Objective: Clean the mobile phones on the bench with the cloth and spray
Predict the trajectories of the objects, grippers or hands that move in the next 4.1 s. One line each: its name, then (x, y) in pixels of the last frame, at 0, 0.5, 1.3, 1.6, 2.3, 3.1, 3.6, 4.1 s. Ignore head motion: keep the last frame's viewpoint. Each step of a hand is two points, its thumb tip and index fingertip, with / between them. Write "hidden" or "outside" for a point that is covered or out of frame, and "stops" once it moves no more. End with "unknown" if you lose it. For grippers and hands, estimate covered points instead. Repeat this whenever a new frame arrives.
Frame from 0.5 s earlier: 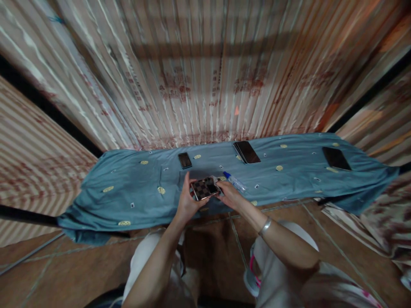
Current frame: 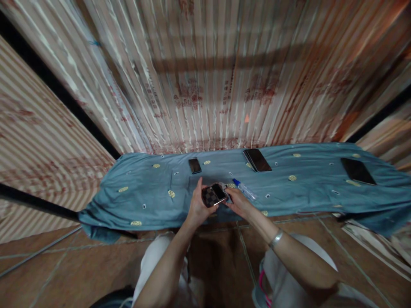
checkered flip phone with rose gold edges: (214, 195) (209, 192) (208, 191) (213, 193) (206, 187) (209, 182) (208, 182) (213, 186)
small gray cleaning cloth: (225, 189) (223, 191) (222, 181) (223, 181) (219, 182) (214, 182) (211, 186) (217, 180)
left hand: (216, 206)/(201, 178) (213, 201)/(197, 176) (215, 198)/(196, 177) (219, 202)/(201, 178) (212, 188)/(197, 179) (211, 186)/(214, 186) (208, 185)/(214, 182) (215, 188)/(217, 183)

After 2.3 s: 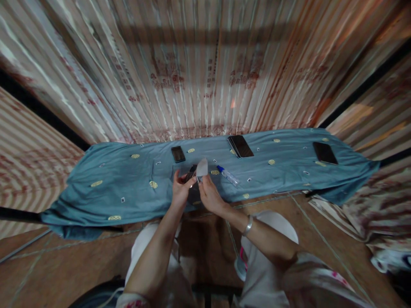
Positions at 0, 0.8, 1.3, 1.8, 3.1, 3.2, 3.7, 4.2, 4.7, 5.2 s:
small gray cleaning cloth: (202, 169) (196, 170) (193, 175) (200, 168) (196, 173) (198, 169) (201, 169) (195, 175) (198, 168) (193, 179)
left hand: (195, 177)/(180, 169) (193, 175)/(197, 174) (190, 174)/(196, 171) (197, 176)/(200, 172) (194, 174)/(197, 169) (197, 175)/(195, 170) (197, 177)/(189, 169) (193, 175)/(190, 169) (198, 178)/(193, 169) (178, 171)/(191, 170)
right hand: (199, 183)/(196, 167) (192, 185)/(191, 167) (192, 189)/(190, 171) (196, 183)/(195, 167) (195, 186)/(191, 169) (197, 182)/(193, 166) (199, 179)/(193, 163) (193, 189)/(190, 169) (200, 181)/(195, 165) (191, 193)/(189, 174)

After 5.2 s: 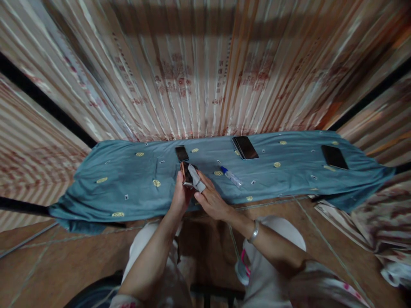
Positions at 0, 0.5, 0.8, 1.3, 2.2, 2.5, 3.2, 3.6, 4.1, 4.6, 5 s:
checkered flip phone with rose gold edges: (187, 174) (189, 172) (191, 172) (196, 178) (204, 180) (206, 180) (192, 177) (200, 179) (207, 188) (190, 184) (176, 185)
small gray cleaning cloth: (196, 179) (188, 186) (193, 185) (199, 173) (205, 167) (208, 168) (205, 184) (208, 178) (206, 178) (198, 175) (173, 187)
right hand: (194, 194)/(192, 174) (188, 207)/(189, 179) (195, 200)/(192, 177) (200, 185)/(198, 169) (211, 172)/(201, 167) (216, 168)/(204, 168) (207, 184)/(198, 181) (208, 179)/(200, 176) (205, 175)/(199, 174) (196, 171)/(192, 171) (178, 197)/(171, 184)

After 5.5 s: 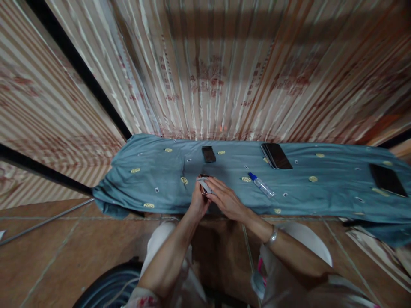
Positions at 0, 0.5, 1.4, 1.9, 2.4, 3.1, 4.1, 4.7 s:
checkered flip phone with rose gold edges: (204, 186) (211, 184) (213, 183) (216, 183) (213, 178) (213, 184) stops
small gray cleaning cloth: (205, 185) (212, 184) (219, 182) (215, 182) (214, 187) (218, 180) (219, 181) (221, 179)
left hand: (201, 176)/(207, 180) (207, 177)/(214, 178) (206, 172)/(216, 173) (215, 179)/(220, 177) (206, 171)/(218, 173) (207, 174)/(219, 171) (206, 172)/(214, 169) (204, 173)/(213, 170)
right hand: (208, 195)/(202, 180) (215, 194)/(209, 179) (222, 194)/(217, 177) (218, 196)/(214, 177) (214, 199)/(208, 182) (217, 192)/(218, 172) (220, 193)/(223, 173) (226, 182)/(222, 171)

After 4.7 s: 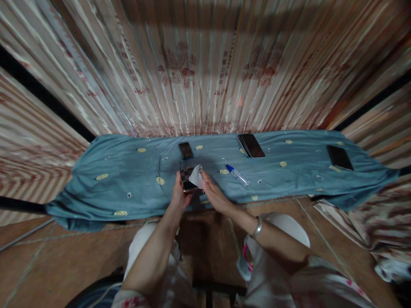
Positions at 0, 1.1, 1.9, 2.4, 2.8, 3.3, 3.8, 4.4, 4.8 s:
checkered flip phone with rose gold edges: (190, 181) (200, 188) (192, 178) (194, 174) (195, 173) (202, 178) (196, 174) (200, 175) (196, 175)
small gray cleaning cloth: (196, 176) (208, 177) (202, 171) (205, 176) (208, 184) (205, 186) (205, 190) (208, 168) (198, 170)
left hand: (180, 172)/(190, 168) (193, 176)/(202, 177) (184, 172)/(191, 169) (182, 167)/(194, 165) (188, 167)/(192, 165) (200, 174)/(184, 160) (200, 174)/(182, 159) (201, 171)/(187, 164) (202, 174)/(193, 166)
right hand: (200, 179)/(198, 168) (211, 166)/(198, 174) (201, 180)/(201, 166) (202, 181)/(199, 173) (205, 180)/(202, 175) (204, 179)/(203, 182) (203, 183)/(202, 185) (210, 174)/(206, 164) (203, 180)/(197, 167)

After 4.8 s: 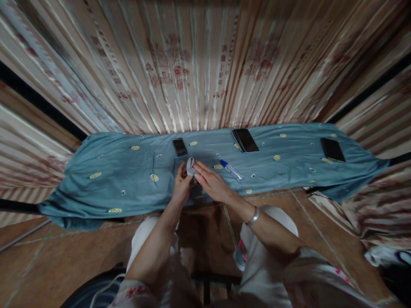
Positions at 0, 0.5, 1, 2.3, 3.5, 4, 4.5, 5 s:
checkered flip phone with rose gold edges: (189, 171) (186, 169) (184, 169) (199, 174) (208, 174) (209, 174) (213, 178) (207, 176)
small gray cleaning cloth: (190, 166) (189, 170) (188, 179) (208, 167) (220, 152) (220, 152) (223, 153) (231, 157)
left hand: (195, 170)/(186, 162) (188, 166)/(186, 163) (179, 166)/(186, 167) (191, 168)/(199, 167) (198, 171)/(213, 172) (199, 171)/(214, 173) (204, 177)/(219, 179) (199, 175)/(212, 175)
right hand: (195, 176)/(189, 163) (195, 180)/(186, 169) (201, 186)/(185, 178) (202, 186)/(206, 164) (220, 159)/(218, 151) (222, 159)/(217, 154) (226, 155)/(219, 156) (232, 150)/(228, 148)

